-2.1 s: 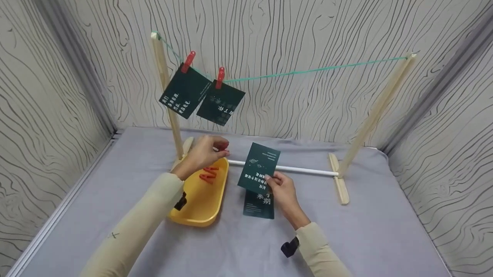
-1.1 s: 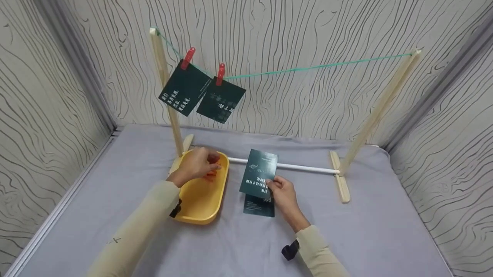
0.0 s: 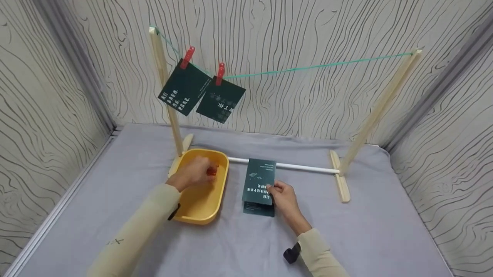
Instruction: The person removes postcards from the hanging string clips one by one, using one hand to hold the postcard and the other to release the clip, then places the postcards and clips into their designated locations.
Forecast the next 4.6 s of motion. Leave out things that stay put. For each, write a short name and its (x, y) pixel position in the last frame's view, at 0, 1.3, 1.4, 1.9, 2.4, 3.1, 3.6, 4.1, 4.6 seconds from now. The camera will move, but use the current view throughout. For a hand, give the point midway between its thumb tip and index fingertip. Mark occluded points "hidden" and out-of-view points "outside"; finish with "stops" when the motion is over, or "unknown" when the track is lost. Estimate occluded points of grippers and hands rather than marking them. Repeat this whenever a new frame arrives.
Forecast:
dark green postcard with white text: (259, 182) (260, 191) (261, 192) (258, 193) stops
left hand: (221, 183) (220, 190) (219, 190) (217, 191) stops
right hand: (272, 193) (273, 202) (273, 202) (273, 202) (274, 202) stops

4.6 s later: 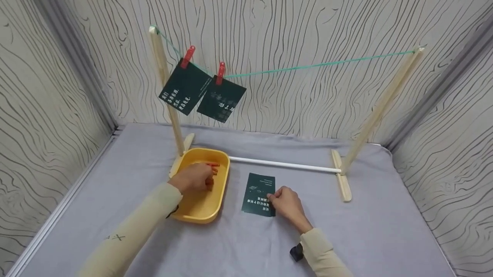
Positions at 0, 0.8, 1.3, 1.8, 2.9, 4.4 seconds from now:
left hand: (218, 193) (222, 179) (224, 170) (229, 161) (229, 138) (228, 105)
right hand: (278, 204) (274, 196) (273, 191) (268, 184) (257, 171) (250, 151)

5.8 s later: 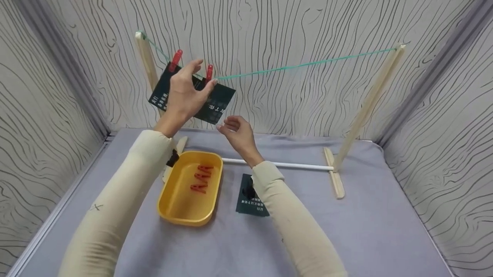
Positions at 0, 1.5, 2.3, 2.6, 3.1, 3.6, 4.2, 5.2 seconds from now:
dark green postcard with gray and white characters: (215, 102) (212, 107) (210, 109) (211, 110) (212, 112) (214, 112) (214, 112) (222, 121)
red plastic clip: (210, 74) (208, 81) (207, 84) (207, 86) (209, 86) (211, 87) (212, 85) (210, 72)
left hand: (216, 77) (217, 74) (218, 78) (218, 79) (221, 81) (223, 80) (224, 76) (221, 62)
right hand: (228, 129) (226, 126) (225, 126) (228, 127) (228, 124) (229, 124) (230, 124) (238, 133)

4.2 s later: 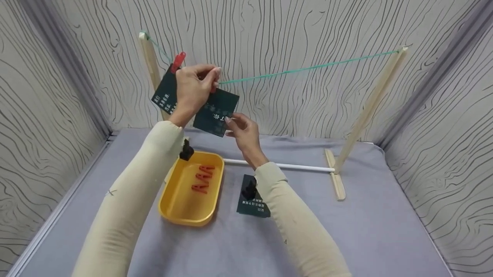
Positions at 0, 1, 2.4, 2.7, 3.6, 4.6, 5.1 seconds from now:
dark green postcard with gray and white characters: (216, 112) (224, 122) (230, 158) (232, 160) (242, 173) (250, 186) (252, 190)
red plastic clip: (214, 85) (213, 72) (217, 72) (222, 83) (214, 119) (208, 162) (207, 170)
left hand: (226, 77) (224, 63) (230, 62) (236, 79) (231, 124) (224, 170) (220, 184)
right hand: (232, 124) (240, 134) (246, 166) (249, 169) (259, 183) (265, 192) (268, 198)

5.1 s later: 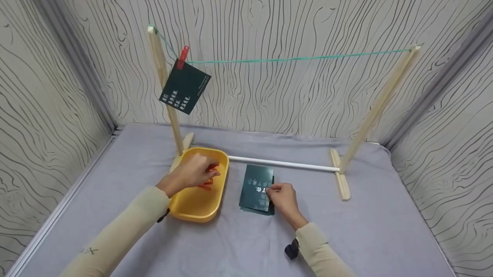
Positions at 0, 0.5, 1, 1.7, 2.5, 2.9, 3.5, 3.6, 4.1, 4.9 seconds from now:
red plastic clip: (212, 167) hidden hidden hidden hidden hidden hidden hidden hidden (203, 195)
left hand: (224, 181) (224, 187) (223, 198) (219, 205) (219, 204) (219, 204) (220, 202) (220, 202) (221, 197) (222, 179)
right hand: (273, 196) (273, 197) (274, 199) (274, 199) (274, 199) (273, 199) (274, 198) (274, 198) (277, 194) (272, 181)

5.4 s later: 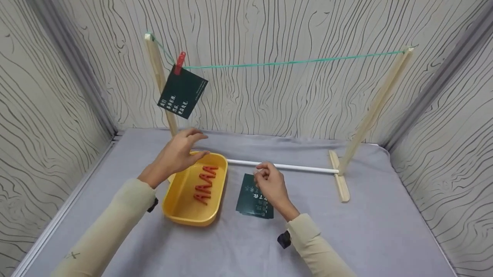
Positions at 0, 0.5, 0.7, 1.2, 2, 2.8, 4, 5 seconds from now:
dark green postcard with four lines of white characters: (183, 92) (183, 92) (183, 92) (183, 92) (183, 92) (202, 85) (204, 94) (205, 98)
red plastic clip: (180, 63) (180, 63) (180, 63) (180, 63) (180, 61) (188, 59) (189, 62) (191, 72)
left hand: (215, 153) (203, 116) (199, 102) (190, 75) (192, 69) (198, 66) (193, 56) (204, 64)
right hand: (261, 177) (250, 165) (244, 161) (239, 155) (235, 128) (227, 117) (213, 119) (215, 124)

